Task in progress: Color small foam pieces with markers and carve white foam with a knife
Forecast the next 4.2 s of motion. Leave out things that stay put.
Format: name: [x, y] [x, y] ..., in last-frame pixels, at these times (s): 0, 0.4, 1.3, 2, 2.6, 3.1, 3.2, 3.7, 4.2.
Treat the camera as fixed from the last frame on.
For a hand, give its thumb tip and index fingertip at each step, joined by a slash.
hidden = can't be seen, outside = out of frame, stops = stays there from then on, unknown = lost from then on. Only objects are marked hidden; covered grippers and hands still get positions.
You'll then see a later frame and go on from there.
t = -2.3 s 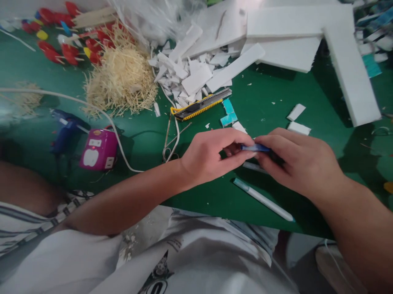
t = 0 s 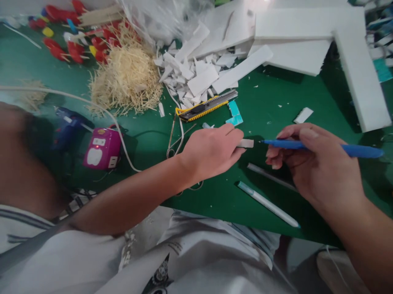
blue marker: [325, 148] [342, 133] [341, 134] stops
small rectangular foam piece: [245, 143] [246, 145] [244, 151] [247, 141] [245, 147] [243, 148] [245, 150] [244, 153] [237, 138]
left hand: [239, 148]/[232, 142] [236, 146]/[234, 144] [232, 151]/[236, 146] [239, 141]/[236, 136] [229, 139]/[235, 145] [230, 147]/[247, 135] [238, 153]/[250, 143] [242, 151]/[245, 147] [256, 163]/[260, 156]
right hand: [289, 128]/[283, 139] [320, 110]/[307, 121] [315, 113]/[301, 123] [308, 112]/[298, 124] stops

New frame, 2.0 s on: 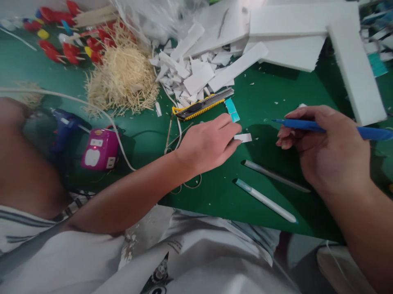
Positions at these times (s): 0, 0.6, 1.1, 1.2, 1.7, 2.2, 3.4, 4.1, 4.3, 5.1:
blue marker: [333, 129] [331, 129] [331, 129] [332, 129] [332, 129] [332, 129] [334, 129] [315, 138] [307, 140] [290, 142]
small rectangular foam piece: [243, 138] [242, 144] [240, 146] [242, 147] [241, 150] [234, 135] [234, 135] [238, 140] stops
gray marker: [277, 177] [277, 177] [277, 177] [277, 177] [277, 177] [277, 177] [272, 190] [267, 188] stops
left hand: [236, 139]/[233, 134] [226, 137]/[232, 142] [227, 145]/[244, 132] [235, 150]/[247, 141] [239, 148]/[242, 144] [252, 159]/[257, 153] [239, 172]/[254, 177] [230, 142]/[232, 138] [234, 143]/[231, 139] [233, 142]/[230, 142]
right hand: [302, 108]/[293, 120] [300, 108]/[291, 121] [301, 107]/[291, 121] [302, 106]/[291, 121] [302, 108]/[292, 120] [300, 108]/[291, 121] [301, 108]/[291, 121] [276, 128]/[271, 128] [268, 128]/[271, 132] [259, 131]/[262, 139]

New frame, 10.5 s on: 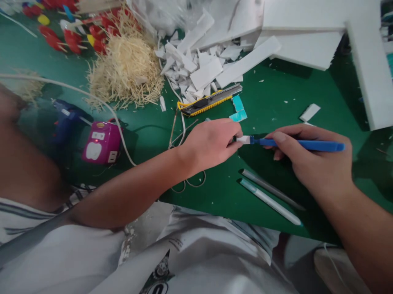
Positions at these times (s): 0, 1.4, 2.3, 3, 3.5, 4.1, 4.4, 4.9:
right hand: [268, 131]/[267, 141] [265, 133]/[266, 143] [275, 128]/[273, 135] [273, 130]/[271, 137] [271, 130]/[268, 140] [270, 130]/[269, 138] [270, 130]/[268, 139] [270, 131]/[269, 142]

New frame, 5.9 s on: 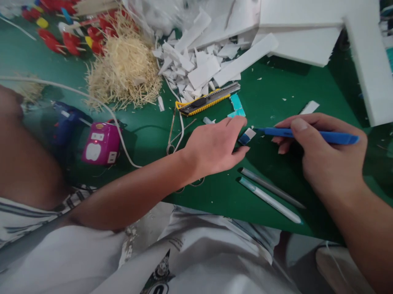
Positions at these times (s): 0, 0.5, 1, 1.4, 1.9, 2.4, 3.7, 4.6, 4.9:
blue marker: [308, 135] [299, 139] [298, 140] [298, 140] [294, 140] [294, 142] [298, 142] [298, 139] [298, 138]
left hand: [236, 146]/[237, 127] [232, 142]/[234, 136] [230, 143]/[234, 133] [229, 140]/[231, 134] stops
right hand: [283, 122]/[277, 129] [271, 126]/[270, 132] [272, 128]/[269, 135] [271, 129]/[269, 134] [268, 130]/[266, 138] [267, 131]/[265, 139] [270, 128]/[267, 138] [274, 125]/[268, 137] [274, 126]/[269, 135]

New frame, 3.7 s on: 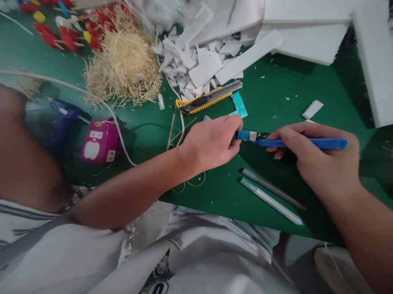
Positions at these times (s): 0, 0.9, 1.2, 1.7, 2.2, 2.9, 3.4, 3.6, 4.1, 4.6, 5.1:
blue marker: [302, 143] [302, 140] [302, 138] [302, 138] [305, 140] [305, 143] [305, 139] [306, 137] [307, 137] stops
right hand: [273, 128]/[269, 138] [277, 125]/[270, 137] [277, 125]/[271, 135] [276, 123]/[271, 135] [277, 124]/[272, 136] [277, 125]/[273, 138] [280, 125]/[274, 137] stops

